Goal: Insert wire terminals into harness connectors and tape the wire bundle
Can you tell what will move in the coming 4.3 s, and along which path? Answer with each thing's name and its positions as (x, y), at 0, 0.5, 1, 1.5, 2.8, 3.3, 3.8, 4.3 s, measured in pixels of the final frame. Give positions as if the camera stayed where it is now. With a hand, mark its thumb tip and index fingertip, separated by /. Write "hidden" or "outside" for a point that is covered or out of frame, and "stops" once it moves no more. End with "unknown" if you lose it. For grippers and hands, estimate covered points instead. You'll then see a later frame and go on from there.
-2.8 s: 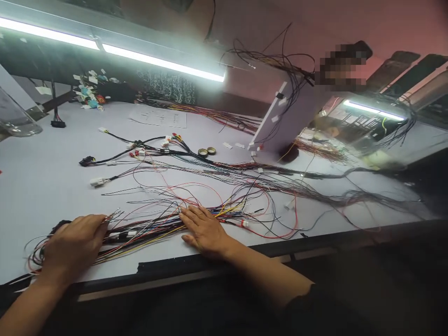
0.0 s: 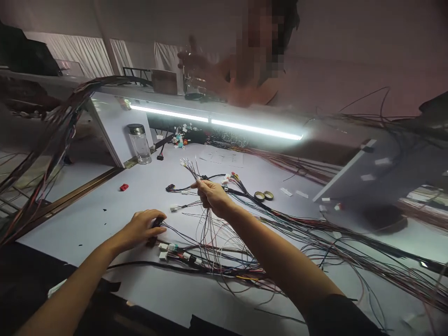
bunch of thin colored wires: (208, 210) (204, 209) (207, 224) (211, 224) (207, 215) stops
black harness connector: (158, 222) (167, 195) hidden hidden (174, 199) (184, 200) stops
left hand: (164, 230)/(165, 219) (166, 190)/(169, 188) (191, 200)/(191, 197) (191, 200)/(191, 197) (172, 200)/(174, 193) (181, 199)/(182, 194) (181, 198)/(182, 193) (176, 198)/(179, 191)
right hand: (196, 177)/(193, 186) (184, 182)/(184, 192) (195, 203)/(193, 215) (195, 197)/(197, 209) (193, 202)/(196, 201) stops

